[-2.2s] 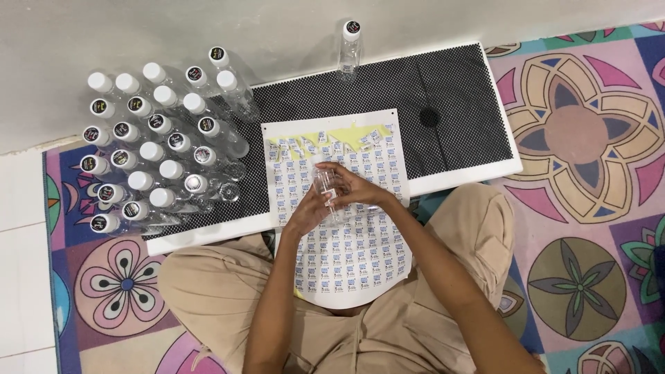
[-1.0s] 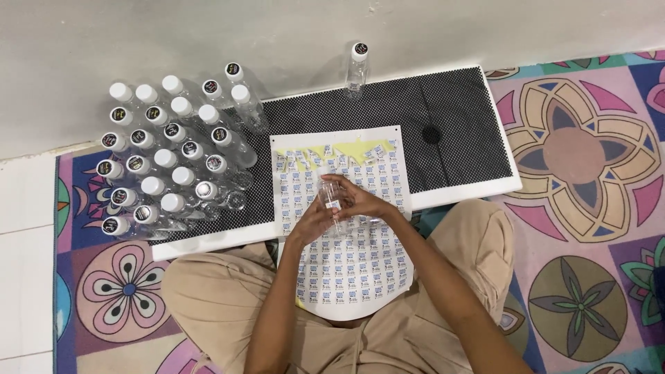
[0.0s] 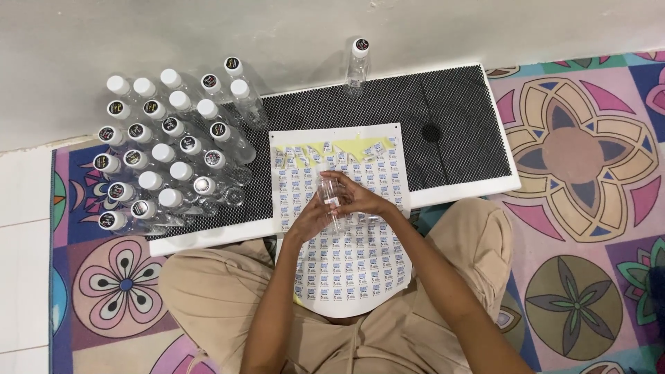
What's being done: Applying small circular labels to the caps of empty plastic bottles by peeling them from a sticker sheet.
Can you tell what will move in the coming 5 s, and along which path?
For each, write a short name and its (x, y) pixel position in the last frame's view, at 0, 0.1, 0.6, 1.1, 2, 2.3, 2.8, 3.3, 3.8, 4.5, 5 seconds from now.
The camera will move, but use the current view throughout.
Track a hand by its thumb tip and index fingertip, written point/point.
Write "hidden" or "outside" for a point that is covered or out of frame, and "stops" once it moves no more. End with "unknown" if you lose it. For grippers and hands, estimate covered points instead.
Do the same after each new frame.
left hand: (338, 205)/(338, 180) (338, 206)/(338, 182) (338, 208)/(335, 174) (332, 190)/(339, 176) (334, 206)/(335, 180) (336, 194)/(336, 177) (343, 213)/(339, 180) (334, 195)/(338, 178) (341, 210)/(338, 179) (339, 203)/(338, 181) (334, 204)/(337, 178)
right hand: (333, 217)/(321, 174) (332, 217)/(321, 175) (324, 202)/(314, 169) (330, 197)/(321, 171) (329, 210)/(322, 174) (330, 211)/(322, 168) (329, 198)/(321, 173) (330, 212)/(321, 173) (332, 200)/(322, 174) (333, 194)/(322, 175) (330, 209)/(321, 176)

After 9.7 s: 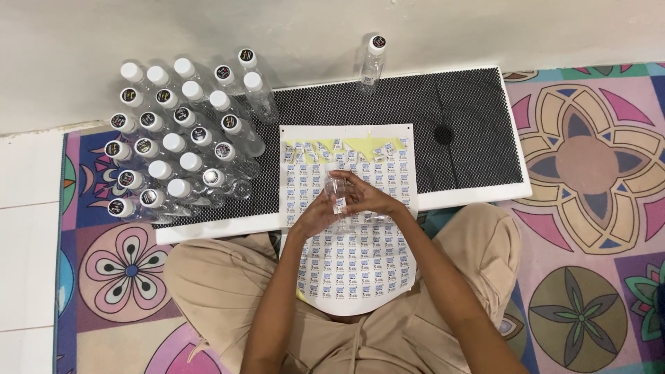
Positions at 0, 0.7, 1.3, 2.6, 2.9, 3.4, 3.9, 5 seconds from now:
clear plastic bottle with white cap: (338, 198) (338, 197) (337, 198) (336, 197) (336, 197) (332, 125) (359, 60) (355, 66)
clear plastic bottle with white cap: (261, 99) (261, 99) (261, 99) (261, 99) (261, 99) (261, 99) (261, 99) (312, 71)
left hand: (340, 192)/(347, 176) (343, 196)/(347, 177) (332, 186)/(346, 175) (331, 183)/(346, 179) (327, 181)/(343, 174) (342, 137)/(338, 124) (364, 73)/(354, 39) (322, 70)/(324, 51)
right hand: (341, 214)/(330, 174) (342, 191)/(331, 172) (336, 209)/(329, 172) (341, 184)/(329, 166) (327, 213)/(328, 166) (401, 219)/(407, 222) (421, 194)/(425, 196) (483, 159)/(478, 155)

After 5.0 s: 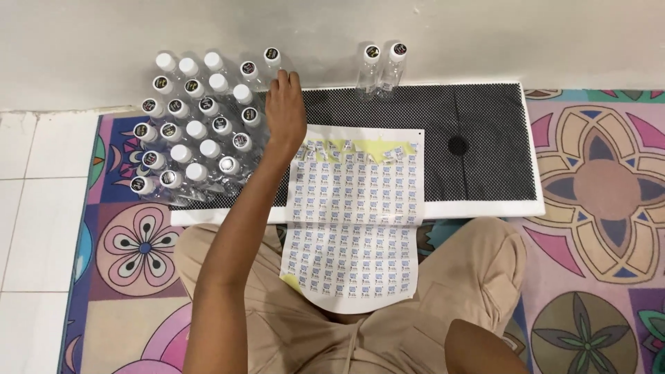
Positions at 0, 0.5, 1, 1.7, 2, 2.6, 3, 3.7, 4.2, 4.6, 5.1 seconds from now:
clear plastic bottle with white cap: (285, 98) (308, 149) (326, 192) (331, 205) stops
small white and blue sticker: hidden hidden (388, 152) (385, 157) (389, 154) (395, 154) (397, 152) (332, 202) (332, 200) (337, 200) (338, 202)
left hand: (293, 97)/(291, 80) (316, 149)/(312, 122) (337, 201)/(325, 185) (321, 203)/(328, 186) (318, 201)/(326, 185) stops
right hand: (429, 187)/(424, 182) (349, 194)/(361, 170) (324, 221)/(330, 192) (385, 158)/(388, 154) (387, 152)/(388, 152) (396, 152)/(396, 153) (401, 150)/(400, 152) (337, 203)/(335, 198) (337, 200)/(336, 195) (342, 199)/(340, 203) (343, 202)/(344, 199)

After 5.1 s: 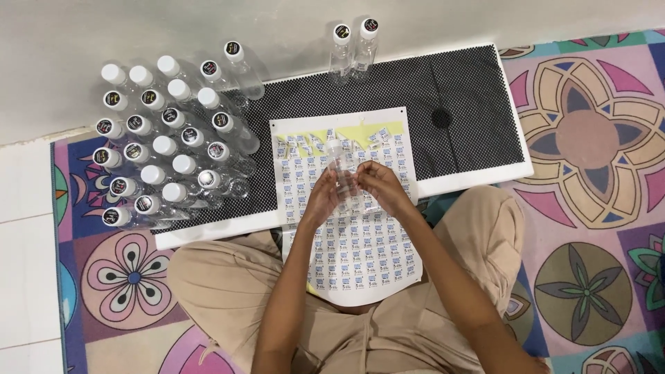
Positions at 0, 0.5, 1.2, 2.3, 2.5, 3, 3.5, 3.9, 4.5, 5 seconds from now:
right hand: (356, 175)/(358, 173) (356, 177)/(354, 173) (357, 170)/(348, 164) (346, 174)/(347, 167) stops

